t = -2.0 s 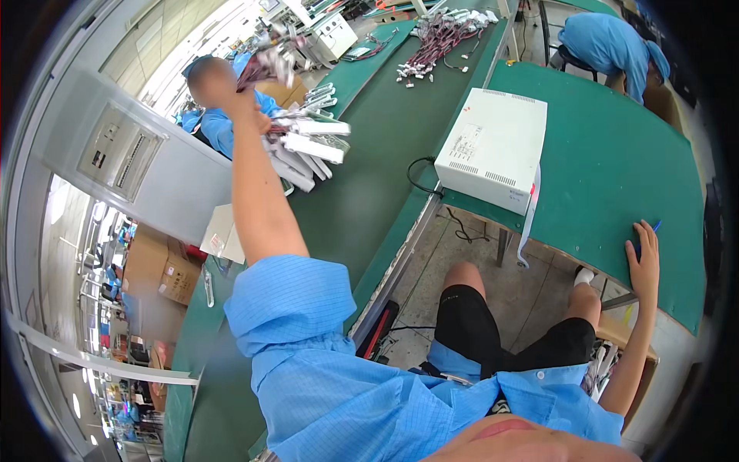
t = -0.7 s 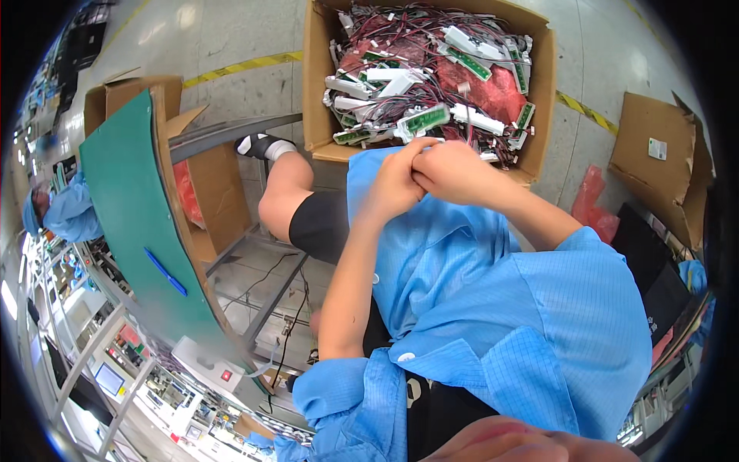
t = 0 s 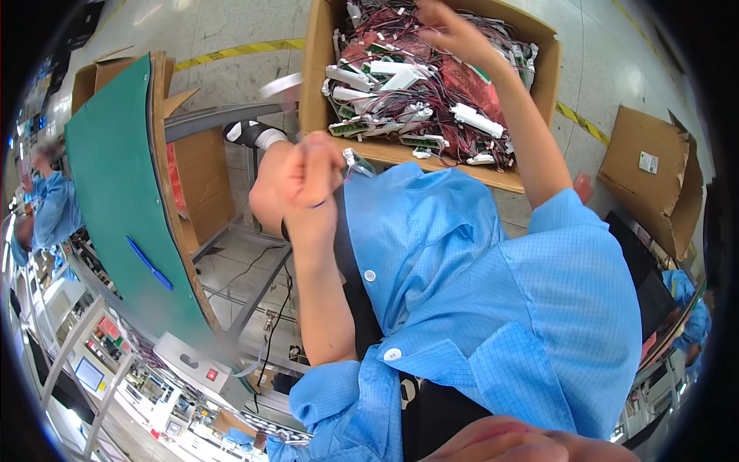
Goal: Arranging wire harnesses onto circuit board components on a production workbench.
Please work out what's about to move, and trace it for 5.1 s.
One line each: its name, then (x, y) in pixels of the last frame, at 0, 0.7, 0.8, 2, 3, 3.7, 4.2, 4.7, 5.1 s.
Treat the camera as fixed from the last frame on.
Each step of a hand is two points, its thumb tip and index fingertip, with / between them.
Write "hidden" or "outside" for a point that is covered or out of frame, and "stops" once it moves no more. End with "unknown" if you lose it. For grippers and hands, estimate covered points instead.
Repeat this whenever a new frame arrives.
bundle of wire harnesses with green circuit boards: hidden (411, 107) (411, 107) (386, 124) (340, 170) (309, 221) (315, 141) (345, 183) (380, 234)
single red and black wire harness: (309, 133) (284, 207) (284, 209) (275, 212) (257, 228) (259, 230) (205, 275) (226, 337) hidden
left hand: (328, 139)/(343, 165) (267, 191)/(298, 210) (264, 192)/(296, 211) (273, 200)/(304, 214) (264, 222)/(294, 235) (264, 226)/(298, 238) (234, 273)/(220, 261) unknown
right hand: (422, 55)/(418, 20) (488, 116)/(500, 103) (492, 103)/(504, 92) (454, 103)/(453, 90) (440, 85)/(434, 73) (427, 76)/(415, 61) outside unknown

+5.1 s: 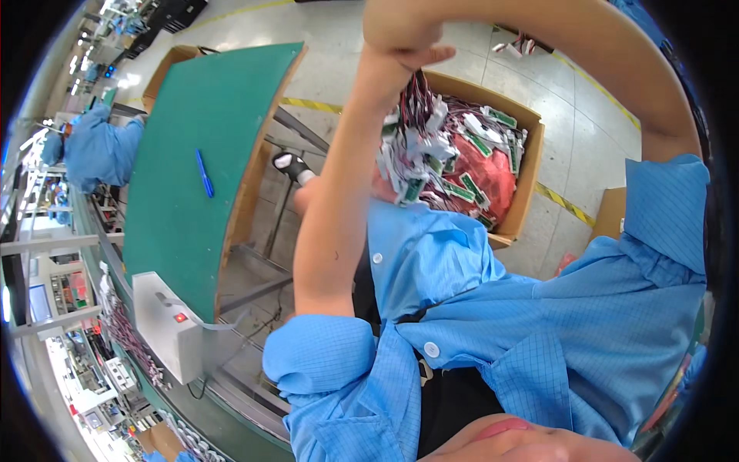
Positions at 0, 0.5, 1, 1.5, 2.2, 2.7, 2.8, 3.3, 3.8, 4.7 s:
bundle of wire harnesses with green circuit boards: (416, 115) (383, 90) (381, 78) (362, 108) (321, 94) (341, 103) (362, 71) (356, 50) (323, 103) (317, 109)
left hand: (452, 53)/(437, 30) (395, 85)/(392, 88) (400, 58)/(394, 55) (363, 91)/(350, 82) (330, 42)/(323, 55) (364, 93)/(346, 76) (349, 84)/(340, 74) (332, 73)/(348, 67) (345, 80)/(341, 79) (332, 81)/(327, 79)
right hand: (443, 41)/(439, 34) (441, 85)/(448, 90) (399, 143)/(388, 94) (410, 127)/(400, 115) (418, 126)/(410, 121) (392, 19)/(366, 17) (386, 19)/(361, 15) (368, 32)/(356, 22) (339, 55)/(326, 41) (333, 63)/(317, 49)

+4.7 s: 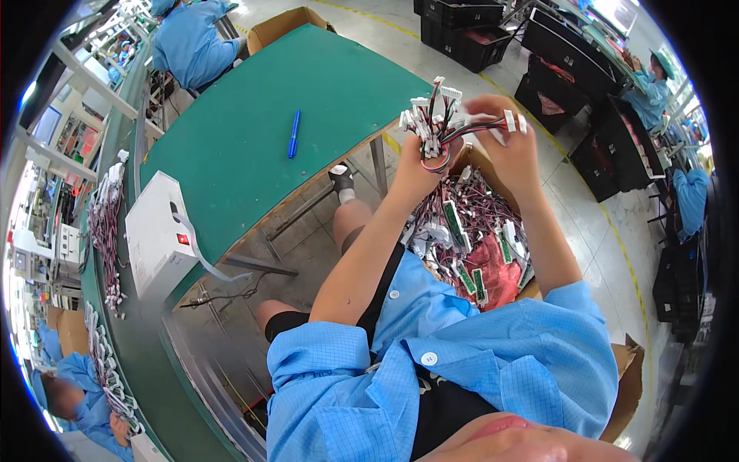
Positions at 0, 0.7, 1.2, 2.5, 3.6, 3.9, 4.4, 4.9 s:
bundle of wire harnesses with green circuit boards: (436, 156) (448, 152) (464, 163) (447, 148) (448, 150) (446, 142) (440, 136) (445, 136)
left hand: (459, 143)/(454, 138) (465, 156)/(462, 145) (488, 161)/(482, 155) (471, 146)/(465, 151) (473, 147)/(467, 147) (469, 141)/(463, 134) (469, 135)/(462, 131) (475, 135)/(469, 130)
right hand: (474, 133)/(471, 115) (471, 142)/(474, 158) (458, 125)/(472, 134) (484, 42)/(462, 45) (486, 138)/(479, 125) (478, 131)/(472, 121) (465, 111)/(463, 103) (468, 125)/(470, 116)

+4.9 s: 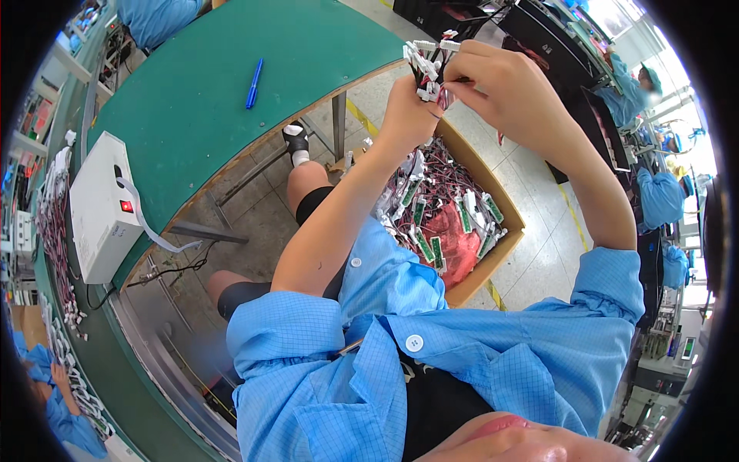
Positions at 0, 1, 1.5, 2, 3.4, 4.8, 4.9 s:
bundle of wire harnesses with green circuit boards: (430, 90) (459, 153) (444, 135) (423, 115) (440, 141) (443, 139) (444, 130)
left hand: (460, 95)/(453, 89) (501, 91)/(491, 90) (470, 56)/(466, 65) (459, 35)/(455, 51) (486, 60)/(477, 71) (456, 48)/(454, 65) (445, 36)/(444, 57)
right hand: (462, 80)/(465, 71) (521, 90)/(522, 81) (595, 105)/(596, 97) (619, 86)/(613, 80) (473, 148)/(469, 133) (508, 61)/(493, 103) (562, 71)/(537, 84)

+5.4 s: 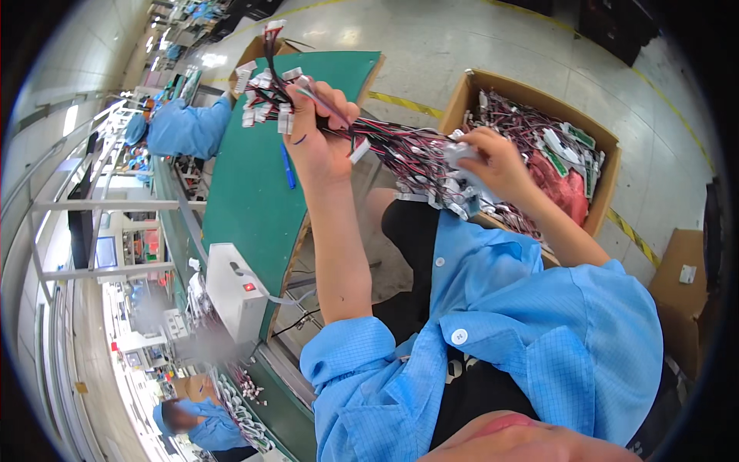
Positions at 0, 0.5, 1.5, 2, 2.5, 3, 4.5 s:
bundle of wire harnesses with green circuit boards: (387, 141) (373, 146) (406, 113) (389, 121) (458, 94) (467, 101) (474, 98)
left hand: (286, 87)/(314, 87) (299, 88)/(326, 92) (441, 98)/(428, 86) (415, 87)/(402, 81) (469, 51)/(422, 21) (372, 173)/(359, 156) (381, 187)/(379, 178)
right hand: (461, 165)/(461, 142) (497, 174)/(492, 157) (393, 63)/(382, 51) (378, 91)/(354, 75) (406, 95)/(385, 64) (424, 5)/(439, 18) (471, 25)/(478, 49)

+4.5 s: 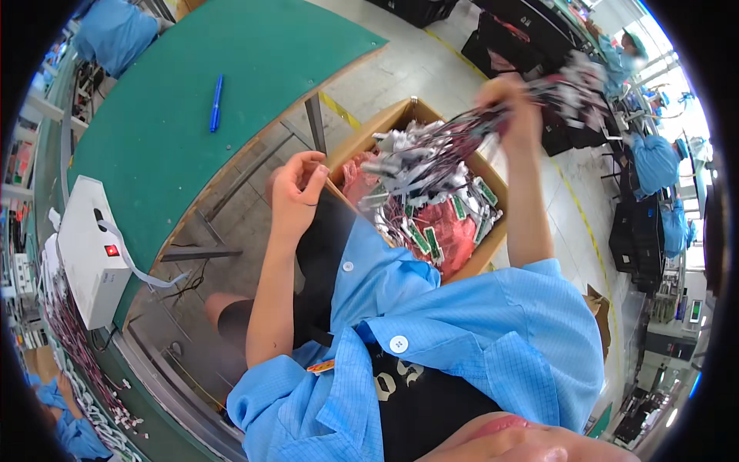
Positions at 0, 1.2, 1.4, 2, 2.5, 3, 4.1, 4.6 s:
bundle of wire harnesses with green circuit boards: (473, 129) (447, 149) (442, 154) (463, 154) (449, 158) (467, 165) (518, 167) (534, 183)
single wire harness with white connector: hidden hidden hidden hidden hidden hidden (404, 243) (486, 168)
left hand: (322, 166)/(321, 156) (459, 106)/(437, 84) (446, 55)/(436, 64) outside/(410, 43) (447, 25)/(426, 57) (493, 23)/(481, 16) (413, 261)/(409, 261) (504, 164)/(500, 176)
right hand: (519, 81)/(505, 98) (440, 115)/(441, 111) (428, 125)/(430, 122) (471, 101)/(463, 108) (455, 72)/(443, 83) (449, 85)/(452, 58) (559, 140)/(548, 149) (537, 163)/(531, 163)

